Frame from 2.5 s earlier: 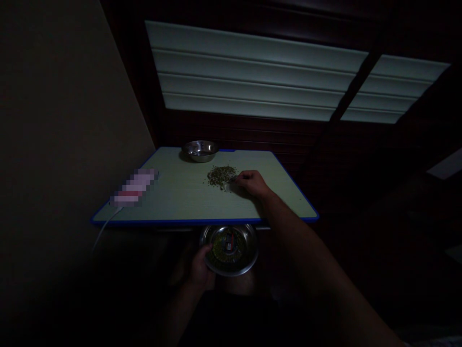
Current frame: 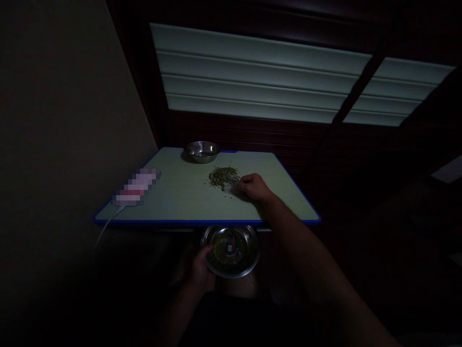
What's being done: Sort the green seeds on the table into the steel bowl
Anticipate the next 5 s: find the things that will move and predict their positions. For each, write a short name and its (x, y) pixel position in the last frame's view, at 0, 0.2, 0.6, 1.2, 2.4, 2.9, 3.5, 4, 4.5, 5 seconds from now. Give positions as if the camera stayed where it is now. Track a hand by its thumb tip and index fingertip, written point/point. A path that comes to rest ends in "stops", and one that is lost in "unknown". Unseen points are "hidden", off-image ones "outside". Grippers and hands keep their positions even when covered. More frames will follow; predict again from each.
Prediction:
right hand: (238, 187)/(240, 191) (239, 185)/(240, 189) (239, 183)/(240, 186) (234, 185)/(232, 185) (238, 184)/(237, 186) stops

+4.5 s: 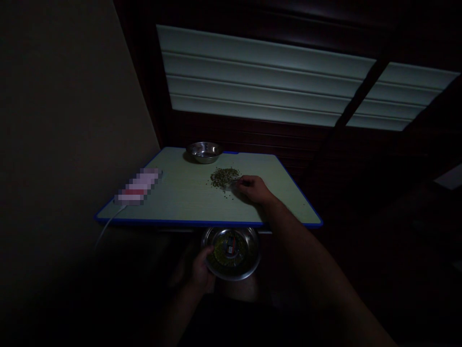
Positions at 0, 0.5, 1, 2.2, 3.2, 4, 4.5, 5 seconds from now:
clear plastic scraper: (233, 186) (234, 187) (233, 188) (226, 197) (232, 193) (222, 213) (231, 175) (236, 180)
left hand: (214, 245)/(216, 240) (214, 245)/(216, 240) (214, 245)/(217, 239) (215, 245)/(217, 239) (214, 245)/(217, 241) (210, 243)/(212, 232) (213, 244)/(216, 238) (213, 244)/(216, 239)
right hand: (237, 186)/(237, 189) (237, 187)/(237, 189) (236, 188)/(237, 190) (232, 196)/(235, 196) (238, 194)/(238, 191) (228, 216)/(229, 212) (236, 180)/(238, 176) (243, 179)/(241, 177)

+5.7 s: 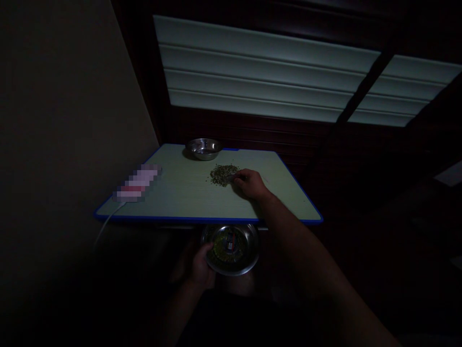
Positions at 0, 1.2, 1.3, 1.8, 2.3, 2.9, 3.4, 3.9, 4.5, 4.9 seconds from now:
right hand: (235, 180)/(231, 179) (243, 180)/(241, 182) stops

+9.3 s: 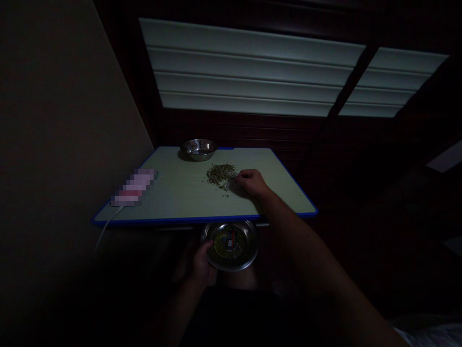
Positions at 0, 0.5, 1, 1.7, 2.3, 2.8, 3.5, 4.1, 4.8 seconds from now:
clear plastic scraper: (232, 180) (232, 182) (230, 182) (225, 189) (221, 200) (221, 207) (221, 208) (223, 205) (230, 177)
small bunch of green seeds: (225, 196) (225, 196) (225, 196) (225, 196) (224, 207) (224, 216) hidden hidden hidden
right hand: (237, 180)/(237, 183) (236, 180)/(236, 183) (234, 181)/(235, 184) (230, 188)/(229, 184) (225, 201)/(228, 199) (226, 209)/(228, 206) (227, 210)/(228, 207) (231, 206)/(231, 201) (235, 178)/(236, 176)

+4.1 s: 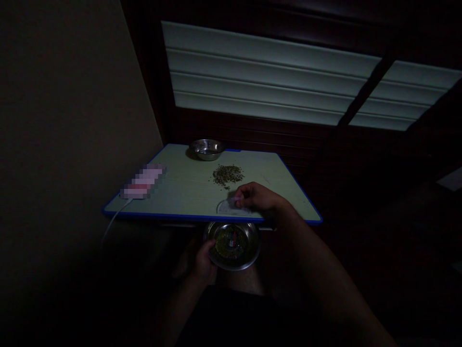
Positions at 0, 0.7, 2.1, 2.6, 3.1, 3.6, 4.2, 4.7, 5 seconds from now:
clear plastic scraper: (227, 205) (236, 178) (234, 182) (234, 184) (234, 181) (234, 181) (232, 186) (232, 185) (228, 185)
right hand: (236, 207)/(236, 202) (241, 180)/(242, 178) (238, 184)/(239, 181) (238, 184)/(238, 182) (237, 183)/(238, 181) (236, 185)/(237, 182) (237, 187)/(237, 185) (234, 186)/(236, 187) (231, 186)/(232, 187)

